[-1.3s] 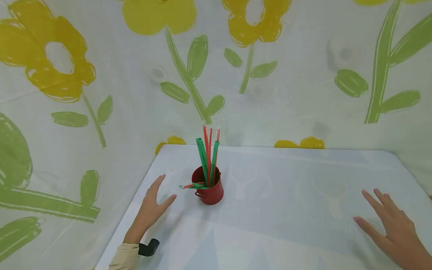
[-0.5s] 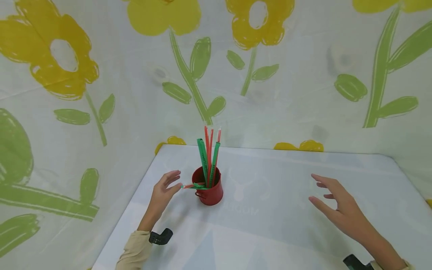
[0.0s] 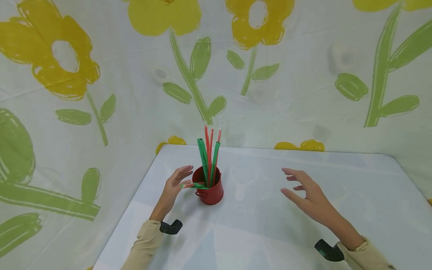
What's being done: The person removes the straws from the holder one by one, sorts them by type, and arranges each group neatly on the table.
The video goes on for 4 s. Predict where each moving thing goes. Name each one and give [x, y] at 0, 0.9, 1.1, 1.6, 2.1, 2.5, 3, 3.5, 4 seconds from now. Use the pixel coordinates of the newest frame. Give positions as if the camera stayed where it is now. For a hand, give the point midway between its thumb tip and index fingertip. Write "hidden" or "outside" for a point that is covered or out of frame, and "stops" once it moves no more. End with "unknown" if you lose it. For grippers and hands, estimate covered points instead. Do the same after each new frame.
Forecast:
left hand: [187, 175] [194, 175] stops
right hand: [282, 180] [240, 167] [234, 165] [227, 156] [215, 156] [212, 155] [214, 153] [218, 145] [221, 135]

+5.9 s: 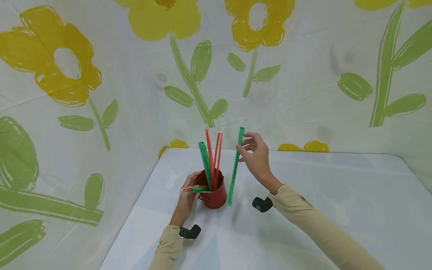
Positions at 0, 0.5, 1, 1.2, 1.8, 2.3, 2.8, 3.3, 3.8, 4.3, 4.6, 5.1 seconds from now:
green wrapped straw: [236, 167] [235, 174] [236, 176] [236, 176] [234, 181] [236, 185] [235, 188] stops
right hand: [239, 140] [237, 147] [237, 151] [237, 151] [236, 156] [237, 162] [236, 166] stops

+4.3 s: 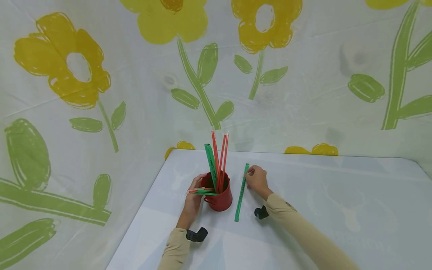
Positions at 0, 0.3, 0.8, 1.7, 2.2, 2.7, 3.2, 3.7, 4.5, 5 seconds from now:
right hand: [245, 174] [244, 173] [244, 172] [235, 170] [229, 172] [218, 179] [209, 186] [202, 192] [199, 193] [202, 192]

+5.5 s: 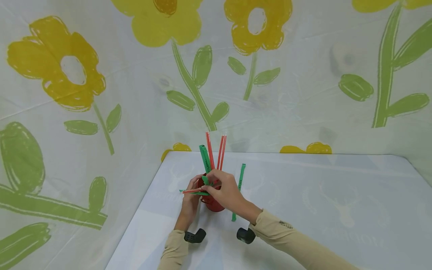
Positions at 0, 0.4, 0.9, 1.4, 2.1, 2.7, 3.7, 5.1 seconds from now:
green wrapped straw: [207, 182] [210, 179] [211, 179] [213, 172] [225, 163] [234, 161] [244, 164] [250, 177]
right hand: [201, 185] [206, 177] [207, 174] [213, 165] [225, 153] [237, 147] [247, 146] [251, 156]

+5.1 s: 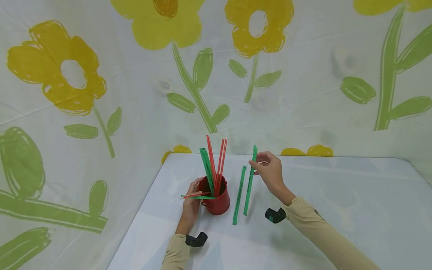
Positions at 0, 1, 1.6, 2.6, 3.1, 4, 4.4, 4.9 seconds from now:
green wrapped straw: [250, 180] [251, 189] [250, 192] [250, 196] stops
right hand: [252, 159] [252, 168] [252, 171] [252, 176] [253, 176] [250, 172] [244, 174] [232, 178]

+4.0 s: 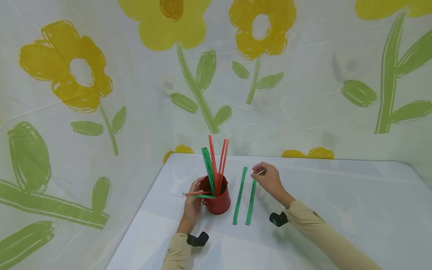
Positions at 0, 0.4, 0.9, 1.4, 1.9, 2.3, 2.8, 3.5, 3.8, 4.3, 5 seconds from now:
green wrapped straw: [200, 196] [200, 196] [200, 196] [200, 196] [200, 196] [197, 196] [196, 195] [194, 193] [200, 193] [203, 183] [211, 177]
right hand: [251, 173] [245, 174] [234, 177] [216, 187] [203, 198] [198, 200] [199, 199] [198, 197] [200, 195] [202, 188] [210, 179]

